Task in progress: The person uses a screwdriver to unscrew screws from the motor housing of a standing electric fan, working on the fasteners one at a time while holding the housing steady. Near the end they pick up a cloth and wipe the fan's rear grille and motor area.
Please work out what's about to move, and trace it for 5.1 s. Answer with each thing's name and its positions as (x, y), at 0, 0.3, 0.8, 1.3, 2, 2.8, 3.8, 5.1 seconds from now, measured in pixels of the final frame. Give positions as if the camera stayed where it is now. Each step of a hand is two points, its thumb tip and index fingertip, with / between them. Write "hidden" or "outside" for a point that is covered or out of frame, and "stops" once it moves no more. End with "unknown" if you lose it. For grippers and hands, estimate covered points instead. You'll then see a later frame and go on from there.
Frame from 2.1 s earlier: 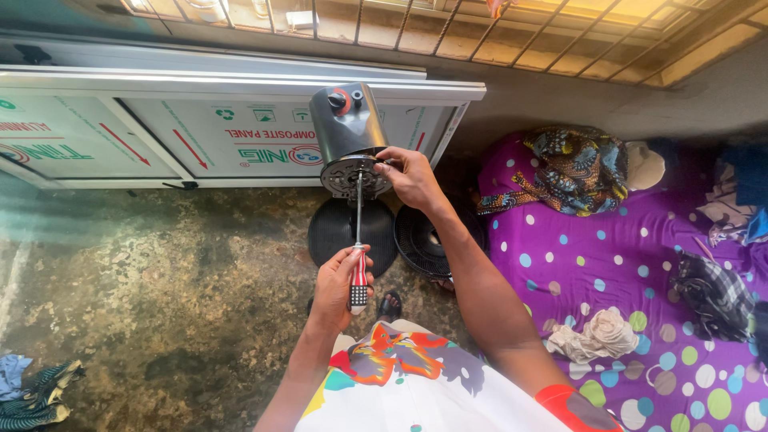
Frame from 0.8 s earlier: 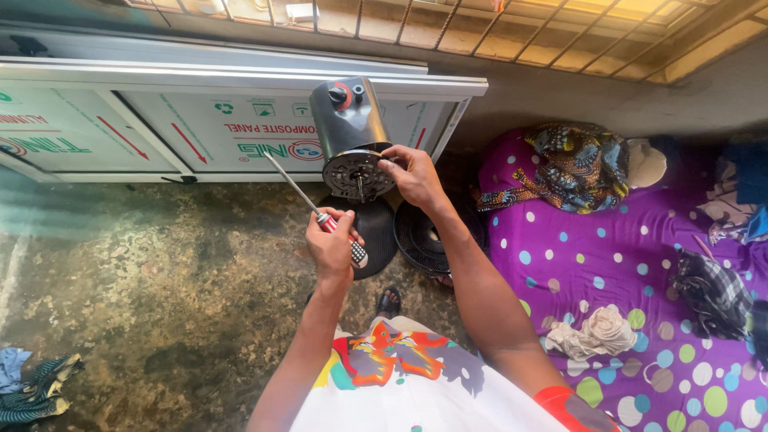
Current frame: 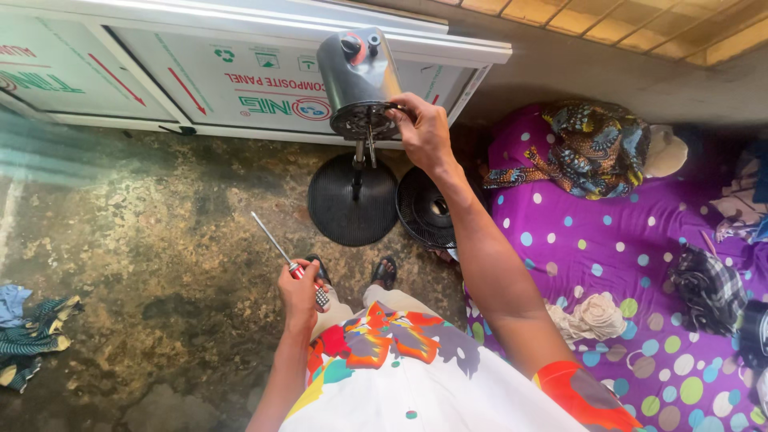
screwdriver with stars-and-stripes handle: (294, 268) (307, 263) (308, 302) (292, 318) (294, 357) (341, 334) (338, 330) (306, 355)
small metal screws: hidden hidden (431, 288) (401, 337) (403, 372) hidden hidden hidden
left hand: (316, 261)/(308, 264) (330, 261)/(321, 262) (330, 296)/(323, 298) (313, 312)/(307, 315) (311, 357)/(307, 361) (355, 332)/(352, 335) (353, 329)/(349, 332) (321, 354)/(319, 358)
right hand: (391, 110)/(389, 103) (404, 106)/(410, 103) (433, 259)/(425, 265) (406, 311)/(395, 330) (407, 352)/(397, 347) (374, 269)/(375, 272) (368, 259)/(367, 267) (370, 382)/(366, 410)

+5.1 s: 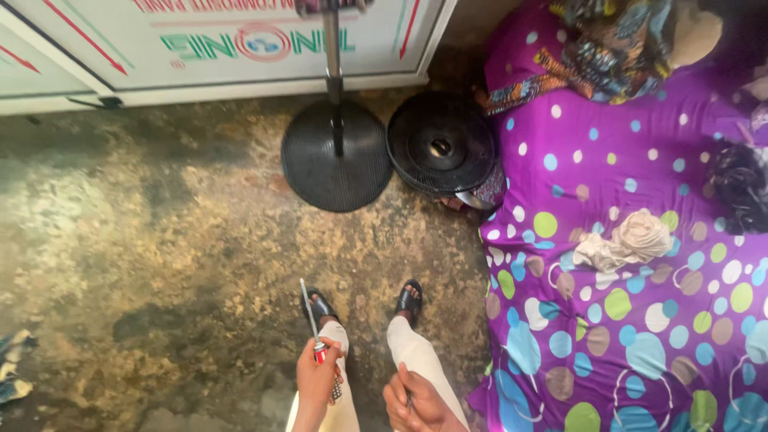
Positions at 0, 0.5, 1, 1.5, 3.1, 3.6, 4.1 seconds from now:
screwdriver with stars-and-stripes handle: (319, 347) (287, 313) (315, 275) (393, 184) hidden hidden hidden
small metal screws: hidden hidden (393, 308) (447, 155) outside hidden hidden
left hand: (337, 342)/(335, 347) (309, 310)/(306, 313) (334, 279)/(330, 281) (417, 184)/(409, 188) unknown
right hand: (405, 364)/(407, 398) (398, 302)/(404, 347) (400, 287)/(391, 297) (447, 132)/(443, 147) outside outside outside

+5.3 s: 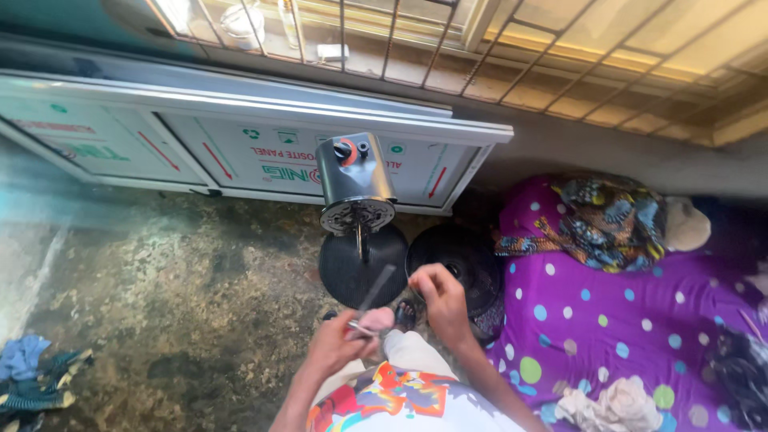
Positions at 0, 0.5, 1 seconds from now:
screwdriver with stars-and-stripes handle: (358, 325) (306, 221) (313, 231)
pink cloth: (376, 323) (318, 236) (324, 242)
left hand: (366, 340)/(361, 322) (323, 230)/(321, 210) (337, 229)/(337, 218)
right hand: (420, 279)/(417, 282) (392, 211)/(402, 198) (403, 228)/(397, 220)

